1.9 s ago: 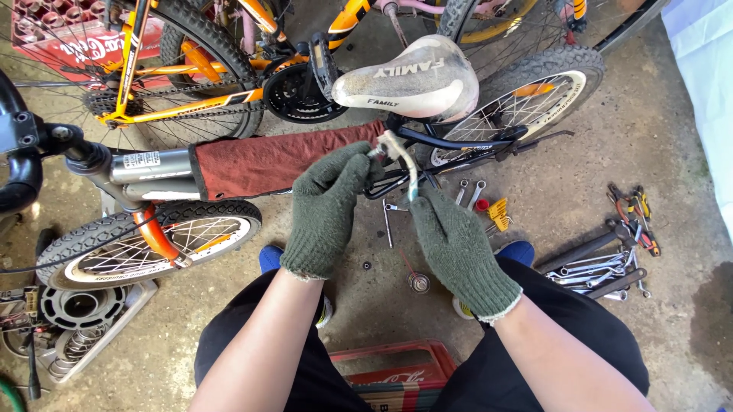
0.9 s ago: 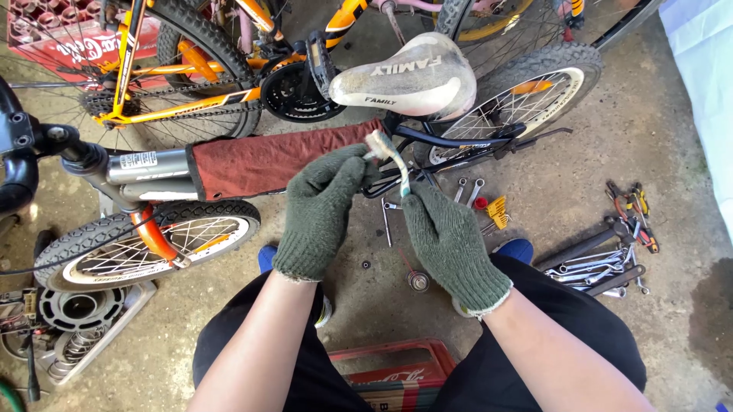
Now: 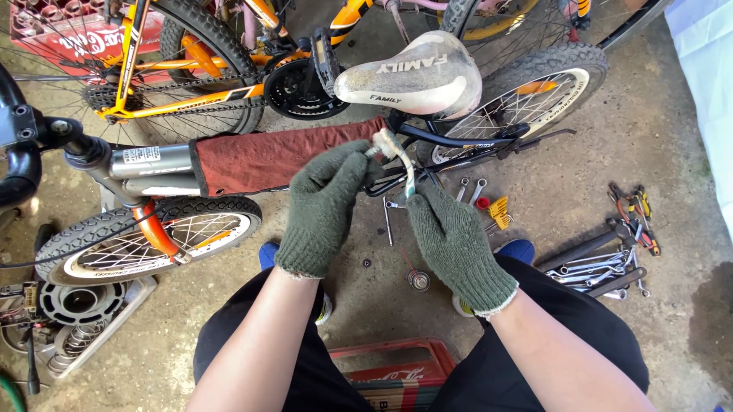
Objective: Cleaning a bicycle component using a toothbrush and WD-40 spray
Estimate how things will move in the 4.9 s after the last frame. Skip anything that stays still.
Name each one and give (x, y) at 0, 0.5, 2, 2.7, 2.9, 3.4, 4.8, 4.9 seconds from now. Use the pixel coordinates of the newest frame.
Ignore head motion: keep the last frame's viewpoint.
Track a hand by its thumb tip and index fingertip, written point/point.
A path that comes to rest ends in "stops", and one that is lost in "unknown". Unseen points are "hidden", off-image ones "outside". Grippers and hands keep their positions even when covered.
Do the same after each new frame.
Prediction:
small metal bolt: (371, 151) (370, 151) (375, 152) (385, 159) (390, 164) (374, 150) (385, 157) (382, 157)
left hand: (360, 158)/(363, 142) (362, 156)/(363, 141) (362, 159)/(364, 143) (381, 165)/(384, 151) (395, 173)/(393, 155) (384, 158)/(387, 150) (395, 182)/(372, 132) (392, 177)/(372, 131)
right hand: (413, 207)/(411, 183) (412, 206)/(414, 191) (408, 204)/(416, 183) (412, 197)/(415, 184) (412, 206)/(411, 187) (413, 211)/(412, 185) (401, 203)/(398, 188) (401, 202)/(397, 188)

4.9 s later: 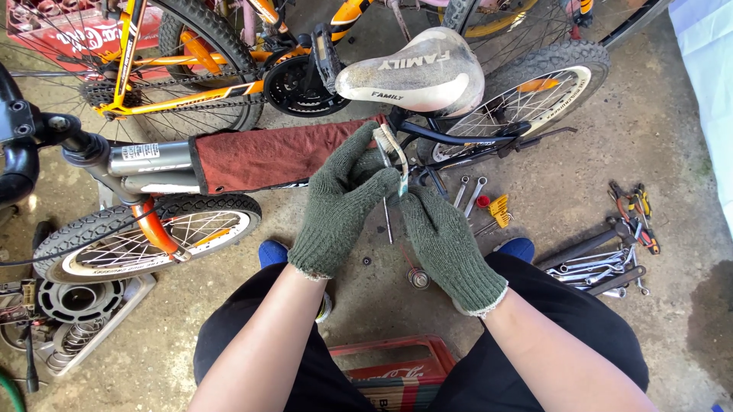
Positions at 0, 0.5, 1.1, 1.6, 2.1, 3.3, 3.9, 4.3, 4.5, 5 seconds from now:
white and teal toothbrush: (404, 167) (400, 175) (392, 185) (398, 179) (399, 183) (404, 180) (405, 192) (407, 182) (405, 196) (408, 176)
small metal bolt: (384, 154) (374, 158) (362, 152) (366, 166) (368, 163) (375, 170) (368, 167) (375, 181) (368, 168) (377, 176)
left hand: (394, 174)/(373, 127) (389, 175)/(376, 134) (369, 166)/(363, 133) (378, 181)/(372, 136) (382, 178)/(373, 132) (386, 186)/(373, 136) (384, 197)/(369, 144) (387, 203)/(380, 159) (380, 196)/(372, 150) (390, 198)/(380, 150)
right hand: (402, 199)/(398, 186) (406, 204)/(399, 196) (398, 221)/(399, 196) (398, 210)/(404, 189) (399, 213)/(397, 200) (406, 205)/(406, 186) (415, 214)/(409, 202) (419, 209)/(413, 196) (414, 218)/(410, 208) (416, 204)/(416, 191)

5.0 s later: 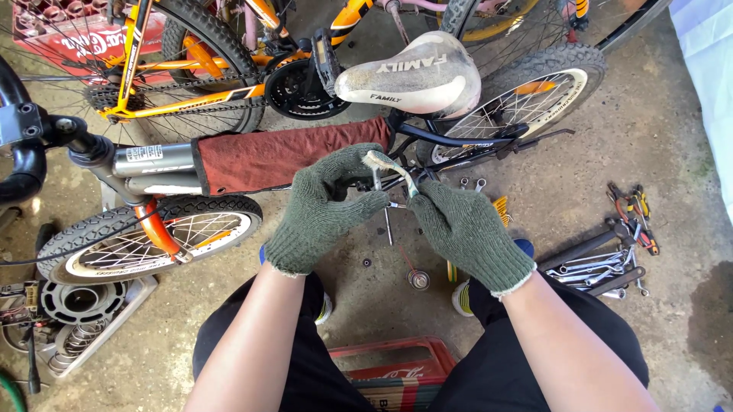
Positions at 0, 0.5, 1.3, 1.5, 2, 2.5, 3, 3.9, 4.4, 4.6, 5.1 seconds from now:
white and teal toothbrush: (407, 176) (400, 190) (402, 177) (396, 193) (402, 178) (403, 176) (392, 181) (380, 167) (389, 148) (381, 164) (393, 158)
small metal bolt: (376, 176) (368, 164) (374, 170) (364, 162) (373, 178) (374, 169) (356, 139) (350, 133) (356, 140) (346, 129) (350, 131)
left hand: (389, 197)/(378, 151) (383, 187)/(372, 141) (385, 191)/(372, 141) (381, 187)/(366, 139) (388, 201)/(374, 147) (392, 188)/(371, 138) (373, 158)/(353, 116) (353, 153)/(351, 115) (368, 157)/(362, 116) (357, 145)/(350, 111) (371, 157)/(349, 109)
right hand: (414, 204)/(415, 191) (405, 220)/(403, 200) (401, 202)/(405, 185) (403, 208)/(404, 198) (414, 204)/(413, 170) (411, 212)/(418, 188) (402, 199)/(394, 181) (384, 198)/(381, 175) (383, 182)/(384, 160) (382, 199)/(380, 185) (395, 178)/(403, 188)

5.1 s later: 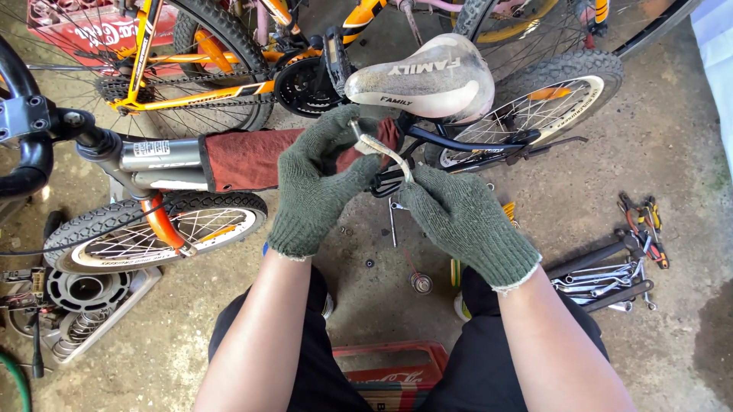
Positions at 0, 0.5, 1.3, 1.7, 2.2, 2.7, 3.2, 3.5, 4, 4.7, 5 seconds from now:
white and teal toothbrush: (402, 164) (413, 166) (407, 170) (402, 173) (400, 177) stops
small metal bolt: (360, 135) (374, 150) (381, 154) (378, 153) (378, 156) (376, 161) (375, 160) (375, 157) (373, 156) (381, 162) (372, 155)
left hand: (380, 162)/(359, 113) (399, 172)/(377, 119) (396, 168)/(382, 129) (387, 168)/(375, 127) (387, 171)/(379, 131) (386, 176)/(374, 136) (383, 175)/(372, 134) (385, 175)/(372, 134) (385, 175)/(370, 132) (391, 181)/(382, 141) (380, 173)/(367, 133)
right hand: (403, 184)/(411, 194) (414, 193)/(416, 196) (416, 201)/(410, 204) (417, 202)/(408, 204) (424, 205)/(410, 207) (427, 208)/(408, 209) (431, 206)/(410, 208) (436, 205)/(414, 206) (432, 212)/(413, 210) (422, 214)/(404, 209) (419, 218)/(403, 211)

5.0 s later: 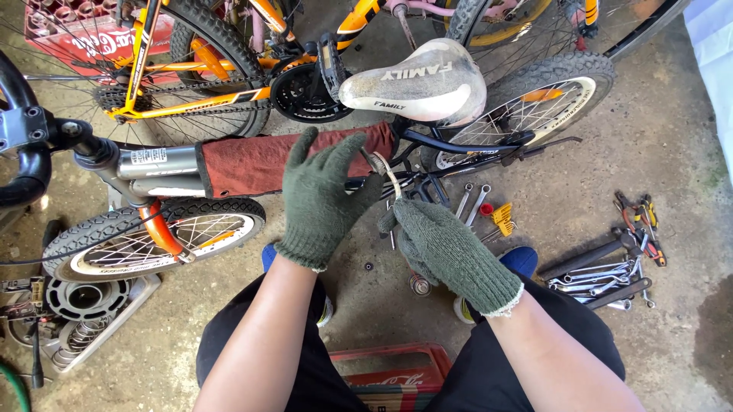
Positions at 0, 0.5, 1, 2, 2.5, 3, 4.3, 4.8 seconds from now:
white and teal toothbrush: (394, 182) (395, 182) (396, 183) (384, 186) (397, 174) (384, 186) (465, 143) (414, 164)
small metal bolt: (369, 160) (374, 164) (378, 167) (372, 167) (368, 163) (357, 154) (420, 166) (383, 152)
left hand: (377, 177)/(364, 139) (382, 180)/(372, 140) (388, 182)/(377, 141) (382, 183)/(372, 142) (377, 181)/(369, 138) (361, 171)/(361, 135) (421, 182)/(418, 159) (379, 160)/(375, 148)
right hand: (418, 222)/(401, 215) (411, 224)/(397, 215) (403, 224)/(392, 211) (392, 228)/(388, 210) (396, 221)/(394, 199) (382, 231)/(385, 205) (413, 163)/(420, 160) (420, 185)/(424, 171)

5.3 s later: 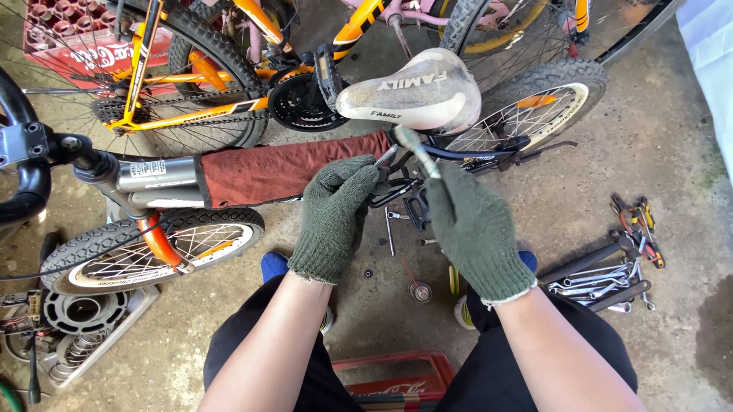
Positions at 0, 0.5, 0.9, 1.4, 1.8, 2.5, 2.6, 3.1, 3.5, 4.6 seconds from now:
white and teal toothbrush: (426, 161) (434, 159) (426, 159) (441, 152) (429, 158) (412, 183) (424, 165) (442, 159) (461, 159) (443, 194)
small metal bolt: (385, 158) (383, 159) (379, 157) (379, 161) (381, 161) (381, 170) (384, 165) (389, 162) (407, 162) hidden
left hand: (365, 173)/(361, 160) (368, 174)/(369, 160) (364, 173)/(366, 159) (363, 178)/(364, 165) (368, 177)/(369, 165) (376, 177)/(380, 165) (369, 182)/(372, 169) (372, 179)/(374, 166) (389, 176)/(389, 163) (446, 202)/(442, 187)
right hand: (432, 185)/(437, 167) (440, 179)/(445, 163) (437, 184)/(438, 165) (445, 176)/(461, 156) (429, 185)/(439, 165) (414, 199)/(422, 175) (432, 190)/(438, 170) (447, 182)/(453, 162) (469, 181)/(496, 151) (434, 200)/(438, 174)

